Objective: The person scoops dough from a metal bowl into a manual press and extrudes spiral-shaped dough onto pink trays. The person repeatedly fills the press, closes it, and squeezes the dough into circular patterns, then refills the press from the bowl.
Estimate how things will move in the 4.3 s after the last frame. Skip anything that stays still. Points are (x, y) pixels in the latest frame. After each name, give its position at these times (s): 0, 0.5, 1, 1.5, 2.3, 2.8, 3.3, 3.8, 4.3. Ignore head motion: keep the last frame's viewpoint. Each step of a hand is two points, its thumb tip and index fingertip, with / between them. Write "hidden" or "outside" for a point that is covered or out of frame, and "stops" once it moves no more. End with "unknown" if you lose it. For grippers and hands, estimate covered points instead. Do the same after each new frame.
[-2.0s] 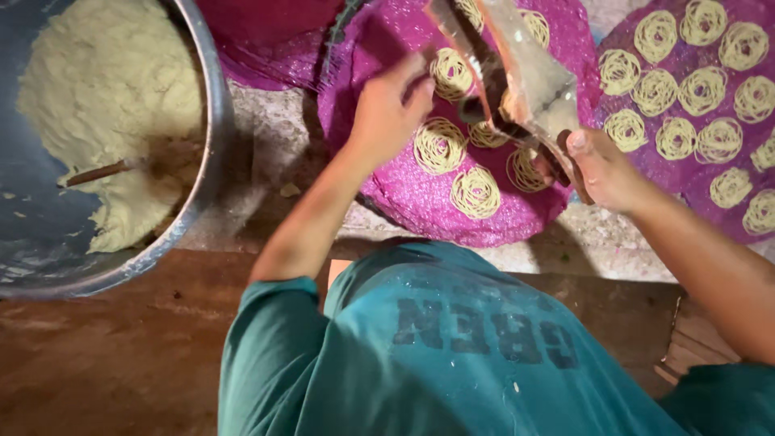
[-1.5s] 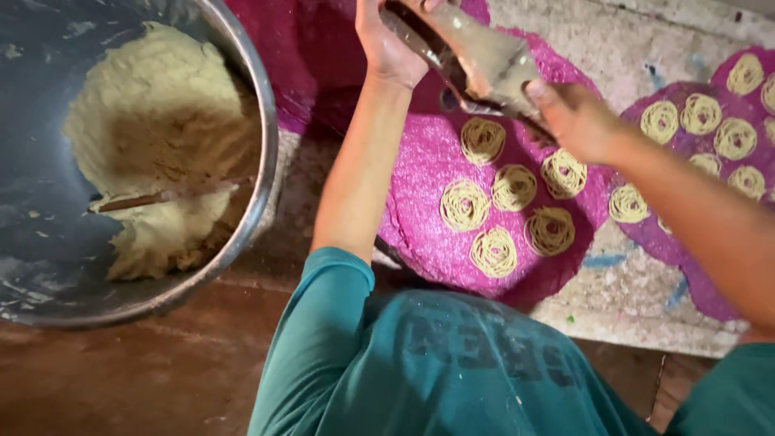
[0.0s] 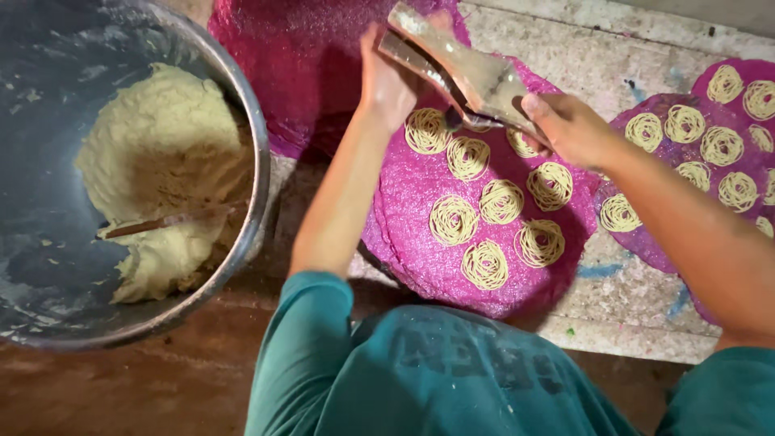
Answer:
wooden hand dough press: (475, 82) (508, 55) (442, 126) (434, 126) (450, 130) (464, 113) (635, 166) (597, 312) (603, 321)
round pink sheet with ten dough spirals: (484, 188) (484, 188) (484, 188) (484, 188) (484, 188) (484, 188) (484, 188) (484, 188) (499, 209)
left hand: (384, 31)/(418, 28) (426, 91)/(419, 68) (368, 57)/(382, 81) (363, 58)/(372, 84) (389, 71)/(397, 84) (407, 134)/(409, 130) (382, 143)/(386, 125) (372, 169)/(372, 154) (382, 139)/(375, 122)
right hand: (527, 99)/(527, 135) (543, 88)/(534, 118) (488, 136)/(491, 160) (478, 133)/(477, 143) (491, 141)/(502, 170) (506, 138)/(498, 159) (629, 227)/(596, 228) (595, 348)/(620, 356) (581, 240)/(598, 227)

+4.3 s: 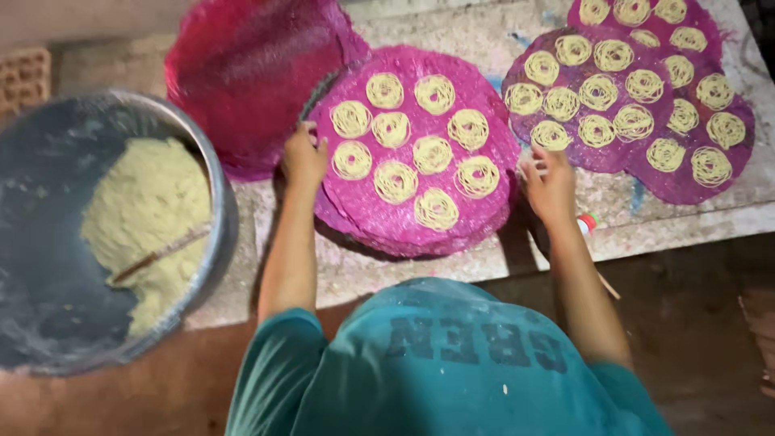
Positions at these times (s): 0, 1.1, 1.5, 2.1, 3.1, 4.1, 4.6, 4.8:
wooden hand dough press: (574, 237) (574, 237) (574, 237) (562, 227) (499, 305) outside outside outside
narrow dough spatula: (160, 254) (160, 254) (160, 254) (160, 254) (160, 254) (146, 256) (139, 257) (123, 271)
round pink sheet with ten dough spirals: (412, 148) (481, 130) (634, 154) (656, 165) (656, 165) hidden hidden hidden
left hand: (324, 142)/(313, 130) (382, 92)/(378, 92) (546, 104)/(539, 103) (474, 125)/(471, 112) (528, 319)/(551, 284) outside/(34, 333) outside outside
right hand: (524, 166)/(534, 150) (578, 110)/(578, 110) (744, 145)/(746, 147) (579, 264)/(590, 246) (542, 329)/(538, 272) (62, 179)/(7, 173) (147, 263)/(125, 258) (124, 282)/(99, 273)

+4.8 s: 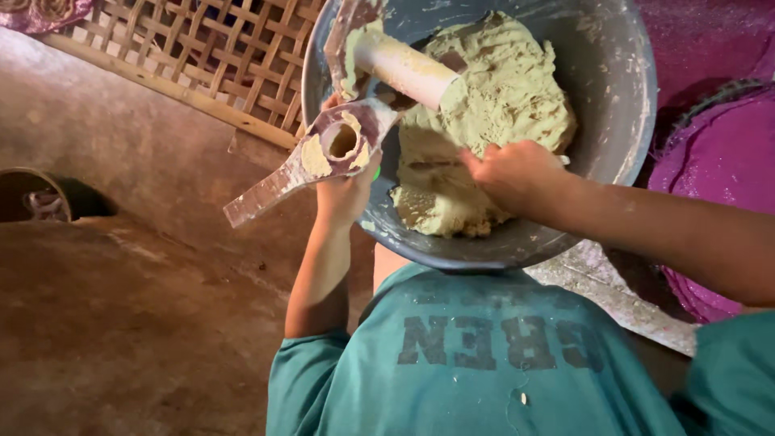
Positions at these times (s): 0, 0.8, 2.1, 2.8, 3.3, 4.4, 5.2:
wooden hand dough press: (344, 127) (342, 112) (440, 126) (462, 124) (424, 115) (382, 53) (554, 116)
narrow dough spatula: (482, 162) (503, 202) (606, 157) (584, 154) (518, 135) (470, 91) (462, 106)
left hand: (377, 145)/(348, 105) (381, 128)/(351, 73) (457, 151)/(445, 75) (487, 159)/(492, 103) (442, 143)/(440, 80) (401, 81)/(393, 12) (494, 188)/(515, 162)
right hand: (490, 176)/(467, 152) (530, 211)/(508, 200) (589, 166)/(576, 152) (545, 161)/(540, 145) (582, 158)/(568, 137) (487, 142)/(483, 110) (705, 126)/(698, 20)

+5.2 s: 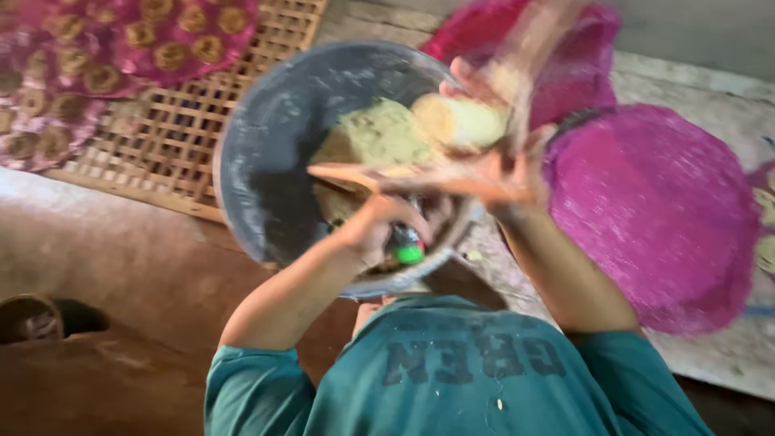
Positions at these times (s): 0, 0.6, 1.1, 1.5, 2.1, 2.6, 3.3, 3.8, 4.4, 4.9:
wooden hand dough press: (448, 157) (615, 226) (711, 211) (665, 202) (663, 194) (656, 190) (681, 185) (686, 154) (644, 141) (644, 138)
narrow dough spatula: (410, 152) (435, 159) stops
left hand: (414, 224)/(427, 200) (616, 250)/(636, 223) (621, 154)/(691, 95) (572, 115)/(594, 125) (565, 110)/(590, 119) (566, 99)/(595, 108) (583, 233)/(599, 189) (588, 64)/(626, 79) (552, 61)/(579, 77) (551, 58)/(579, 73)
right hand: (537, 150)/(514, 76) (677, 261)/(690, 226) outside/(712, 283) (726, 238)/(699, 282) (719, 225)/(711, 272) (704, 221)/(696, 258) (737, 228)/(698, 252) (740, 177)/(707, 226) (694, 157)/(677, 192) (696, 153)/(685, 191)

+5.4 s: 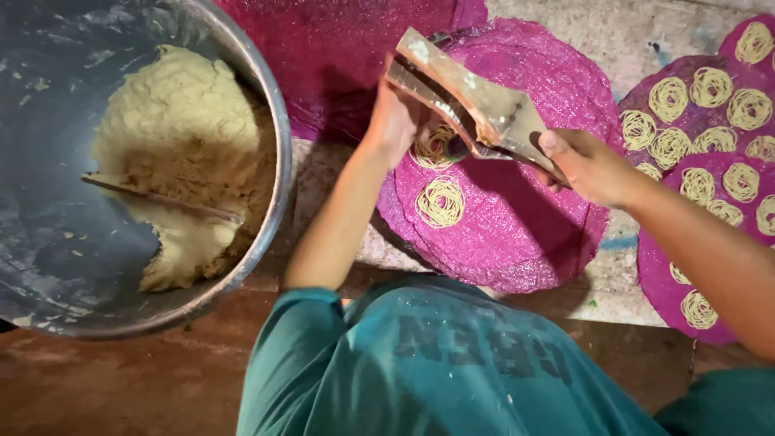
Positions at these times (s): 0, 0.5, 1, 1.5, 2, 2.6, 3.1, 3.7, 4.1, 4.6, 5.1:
wooden hand dough press: (490, 119) (529, 84) (498, 87) (496, 75) (503, 74) (514, 96) (578, 67) (438, 391) (201, 251) outside outside
narrow dough spatula: (162, 199) (162, 199) (162, 199) (162, 199) (162, 199) (162, 199) (162, 199) (162, 199) (162, 199) (133, 205) (121, 222)
left hand: (389, 62)/(440, 67) (453, 100)/(450, 78) outside/(429, 16) outside/(426, 7) outside/(434, 7) (446, 61)/(472, 79) (508, 99)/(507, 53) (403, 352)/(434, 314) (145, 282)/(195, 251) (19, 206)/outside (26, 197)/outside
right hand: (545, 137)/(540, 168) (578, 123)/(555, 156) (544, 104)/(539, 140) (546, 92)/(545, 128) (549, 93)/(544, 125) (564, 117)/(554, 143) (609, 113)/(585, 122) (518, 393)/(522, 356) (353, 216)/(354, 196) (203, 190)/(196, 171) (217, 204)/(199, 192)

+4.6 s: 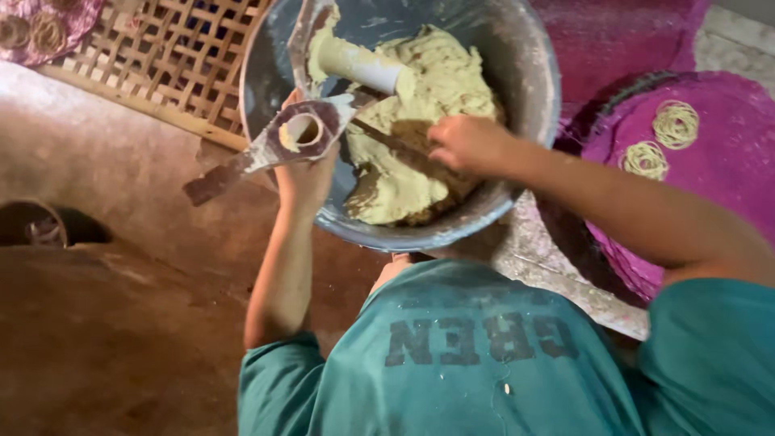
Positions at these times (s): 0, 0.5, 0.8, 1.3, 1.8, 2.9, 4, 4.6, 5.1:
wooden hand dough press: (305, 115) (315, 123) (319, 124) (354, 139) (393, 133) (390, 137) (318, 86) (265, 49) (634, 203)
narrow dough spatula: (412, 150) (420, 162) (415, 194) (476, 182) (461, 146) (468, 145) (393, 158) (390, 151) (376, 149)
left hand: (340, 129)/(316, 93) (347, 124)/(311, 82) (347, 122)/(313, 78) (375, 166)/(354, 113) (392, 172)/(388, 134) (402, 170)/(401, 129) (337, 115)/(295, 45) (295, 76)/(278, 47) (549, 239)/(570, 200)
right hand: (438, 154)/(435, 137) (451, 169)/(435, 155) (420, 200)/(419, 200) (513, 192)/(500, 185) (470, 151)/(458, 146) (446, 163)/(436, 155) (422, 174)/(408, 143) (411, 174)/(395, 146) outside/(732, 118)

